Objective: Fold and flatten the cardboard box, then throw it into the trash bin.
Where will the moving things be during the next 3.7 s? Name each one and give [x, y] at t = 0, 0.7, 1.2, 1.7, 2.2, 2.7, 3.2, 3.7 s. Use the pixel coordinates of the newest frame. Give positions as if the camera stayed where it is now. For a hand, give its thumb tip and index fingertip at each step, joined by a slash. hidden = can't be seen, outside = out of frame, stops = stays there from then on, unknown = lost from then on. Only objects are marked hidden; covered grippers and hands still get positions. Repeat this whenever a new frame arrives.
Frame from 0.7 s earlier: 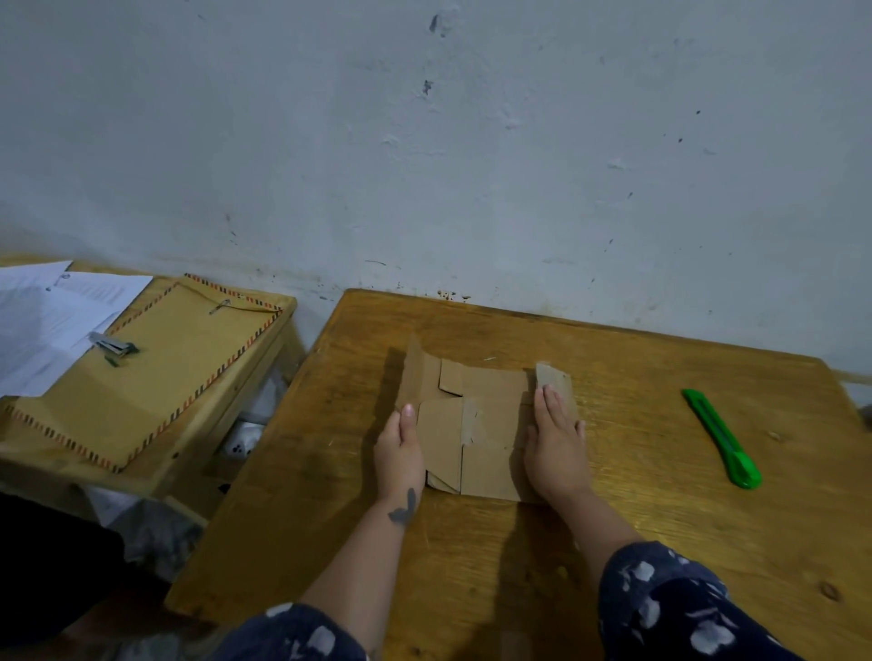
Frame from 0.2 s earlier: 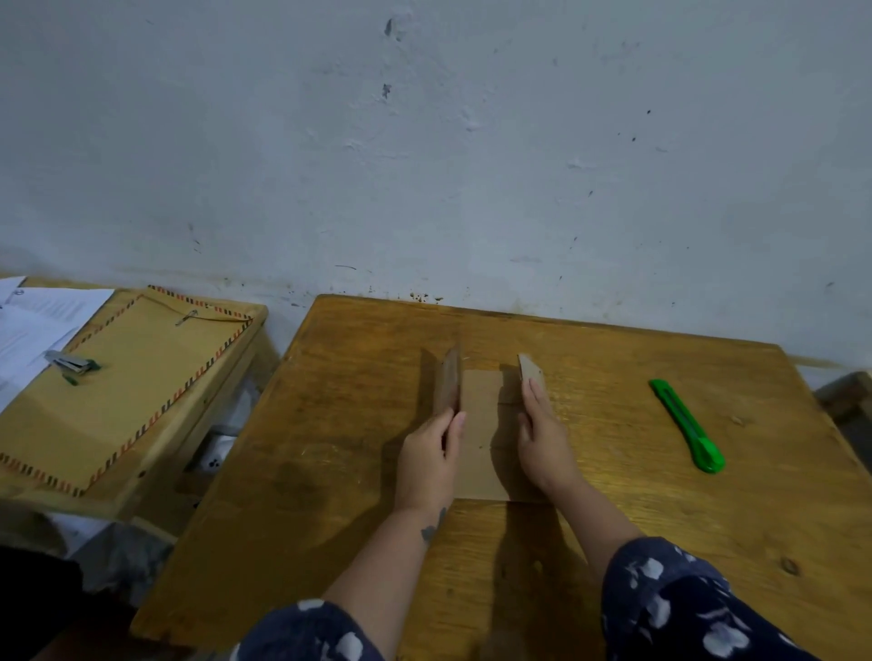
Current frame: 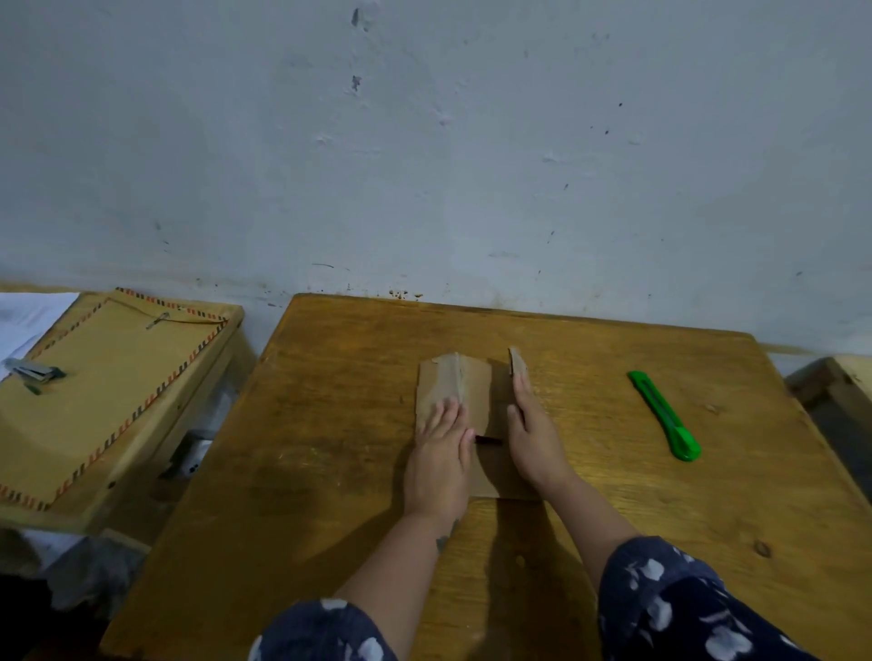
brown cardboard box: [474, 425] [477, 426] [478, 423] [502, 427] [720, 558] outside outside outside
left hand: [471, 422]/[465, 394] [478, 447]/[468, 414] [479, 442]/[471, 408] [465, 415]/[469, 389] [703, 544]/[680, 474] outside outside outside
right hand: [509, 404]/[515, 369] [503, 413]/[495, 384] [513, 403]/[515, 379] [524, 401]/[546, 370] [783, 558]/[825, 520] outside outside outside

